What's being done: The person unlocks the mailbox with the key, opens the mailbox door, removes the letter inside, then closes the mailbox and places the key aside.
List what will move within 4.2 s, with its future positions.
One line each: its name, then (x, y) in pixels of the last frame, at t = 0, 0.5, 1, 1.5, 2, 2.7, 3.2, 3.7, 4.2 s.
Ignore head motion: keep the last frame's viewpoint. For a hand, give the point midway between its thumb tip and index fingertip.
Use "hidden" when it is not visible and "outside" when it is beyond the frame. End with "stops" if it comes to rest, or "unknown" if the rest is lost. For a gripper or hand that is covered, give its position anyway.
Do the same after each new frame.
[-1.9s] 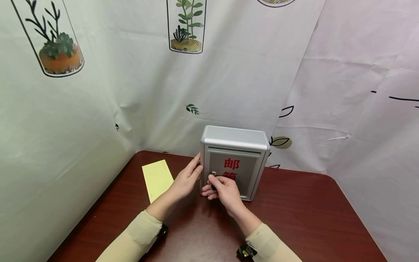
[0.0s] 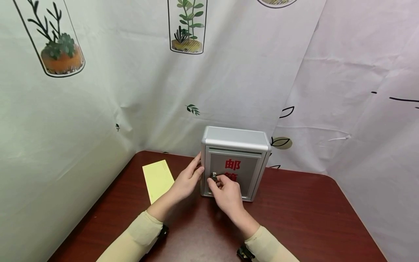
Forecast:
bunch of black-headed keys: (215, 180) (216, 180) (213, 183) (213, 200) (228, 211) (234, 217) (235, 222) (235, 230) (224, 239)
right hand: (207, 182) (209, 183) (205, 189) (204, 198) (219, 209) (224, 216) (225, 222) (224, 231) (224, 233)

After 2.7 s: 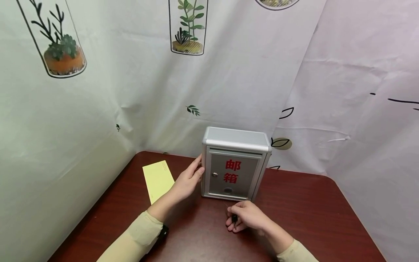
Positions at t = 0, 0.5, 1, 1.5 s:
bunch of black-headed keys: (234, 218) (235, 222) (235, 231) (224, 239)
right hand: (225, 217) (226, 222) (224, 231) (224, 233)

